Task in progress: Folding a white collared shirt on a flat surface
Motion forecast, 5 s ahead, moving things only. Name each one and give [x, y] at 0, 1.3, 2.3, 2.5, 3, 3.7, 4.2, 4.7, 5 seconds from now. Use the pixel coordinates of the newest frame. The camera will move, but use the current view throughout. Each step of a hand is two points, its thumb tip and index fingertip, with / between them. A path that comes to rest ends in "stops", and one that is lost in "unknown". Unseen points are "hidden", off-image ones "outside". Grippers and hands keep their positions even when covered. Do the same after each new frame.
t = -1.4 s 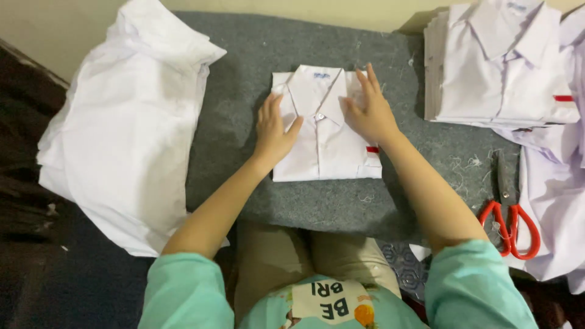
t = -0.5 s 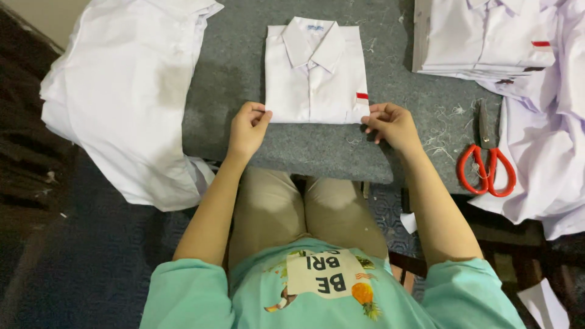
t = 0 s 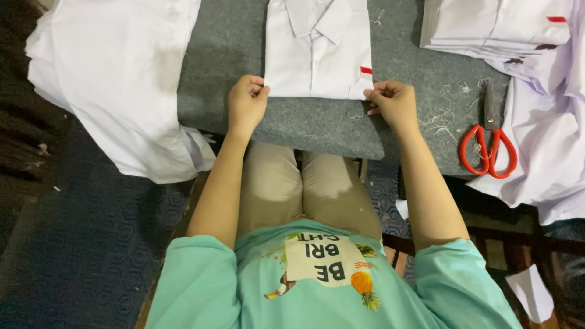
folded white collared shirt with red patch: [319, 48] [315, 66] [318, 65] [318, 64] [317, 63] [318, 67] [318, 61] stops
left hand: [268, 90]/[264, 85] [298, 94]/[293, 75] [331, 118]/[331, 100] [330, 118]/[330, 99] [330, 117]/[331, 99] [329, 117]/[331, 100] [290, 111]/[285, 99] [271, 119]/[268, 126] [291, 98]/[282, 90]
right hand: [365, 92]/[371, 88] [345, 92]/[355, 67] [333, 80]/[327, 64] [335, 76]/[333, 58] [316, 50]/[318, 40] [303, 44]/[318, 44] [305, 31]/[310, 19] [300, 58]/[292, 33] [306, 41]/[295, 26]

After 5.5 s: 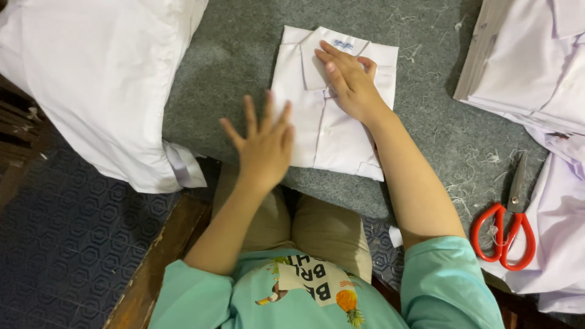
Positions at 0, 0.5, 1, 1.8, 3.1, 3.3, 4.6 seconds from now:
left hand: [291, 126]/[288, 100] [353, 179]/[367, 152] [265, 136]/[237, 104] [323, 139]/[322, 105] [283, 92]/[270, 57] [309, 100]/[305, 71] [292, 56]/[293, 49]
right hand: [330, 65]/[315, 53] [330, 63]/[315, 53] [330, 64]/[315, 55] [328, 65]/[315, 54] [320, 75]/[315, 55] [309, 99]/[307, 56] [317, 73]/[316, 70]

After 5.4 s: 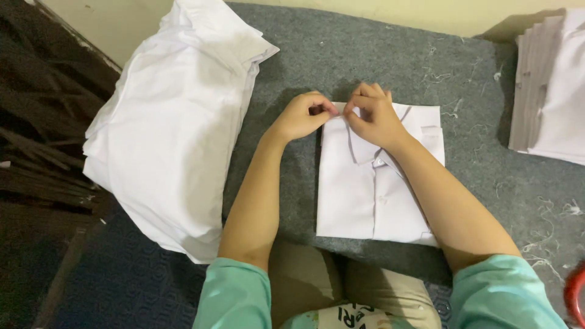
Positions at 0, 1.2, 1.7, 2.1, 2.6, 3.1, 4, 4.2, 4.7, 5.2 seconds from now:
left hand: [330, 116]/[335, 113] [332, 120]/[334, 115] [334, 118]/[335, 116] [332, 115]/[330, 116] [332, 119]/[326, 119] [327, 112]/[306, 119] [323, 118]/[322, 127] [322, 119]/[325, 123] [324, 118]/[328, 114] [326, 114]/[328, 116]
right hand: [347, 115]/[348, 116] [344, 118]/[349, 114] [340, 122]/[344, 119] [340, 122]/[346, 116] [339, 124]/[344, 119] [348, 109]/[344, 107] [333, 119]/[332, 119] [332, 120]/[330, 118] [346, 100]/[343, 103] [365, 85]/[372, 94]

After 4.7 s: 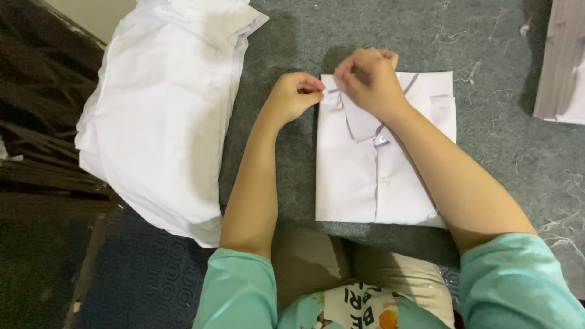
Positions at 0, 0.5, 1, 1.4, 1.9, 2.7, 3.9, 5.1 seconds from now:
left hand: [321, 94]/[326, 90] [324, 90]/[326, 92] [319, 90]/[327, 83] [320, 89]/[325, 82] [339, 86]/[349, 77] [435, 196]/[442, 157] [437, 111]/[430, 76] [398, 73]/[390, 75]
right hand: [344, 73]/[340, 77] [365, 54]/[373, 64] [391, 70]/[387, 73] [404, 54]/[397, 61] [469, 12]/[457, 13] [439, 99]/[439, 90] [446, 94]/[445, 91] [435, 99]/[433, 96]

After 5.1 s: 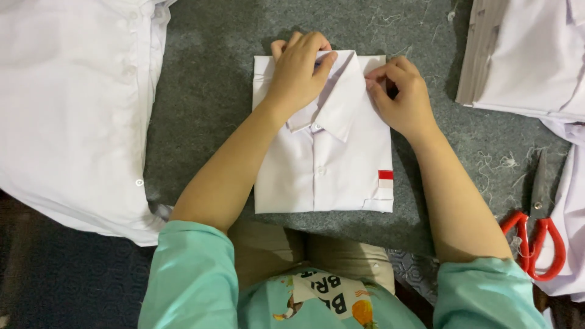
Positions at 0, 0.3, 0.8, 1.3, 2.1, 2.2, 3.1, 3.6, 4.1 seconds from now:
left hand: [334, 55]/[326, 57] [333, 52]/[327, 56] [332, 51]/[334, 55] [291, 43]/[281, 64] [278, 67]/[294, 71] [280, 66]/[292, 74] [273, 70]/[273, 71] stops
right hand: [371, 83]/[369, 80] [371, 83]/[361, 83] [372, 78]/[367, 80] [363, 69]/[357, 78] [364, 78]/[352, 75] [365, 78]/[350, 78] [367, 71]/[354, 74] stops

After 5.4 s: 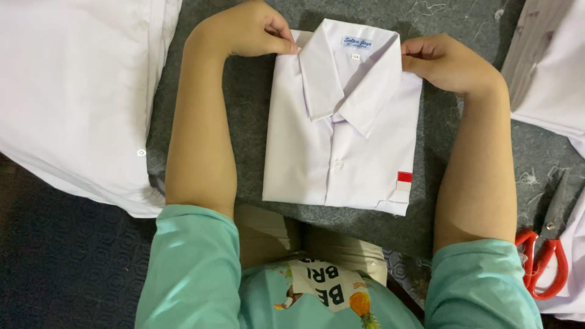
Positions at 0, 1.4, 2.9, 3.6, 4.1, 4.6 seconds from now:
left hand: [293, 50]/[293, 52] [302, 56]/[280, 65] [284, 59]/[284, 56] [285, 55]/[290, 49] [283, 59]/[288, 49] [284, 49]/[287, 48]
right hand: [394, 62]/[383, 68] [415, 74]/[418, 76] [411, 79]/[418, 88] [415, 82]/[418, 87] [419, 82]/[422, 85] [423, 75]/[420, 77]

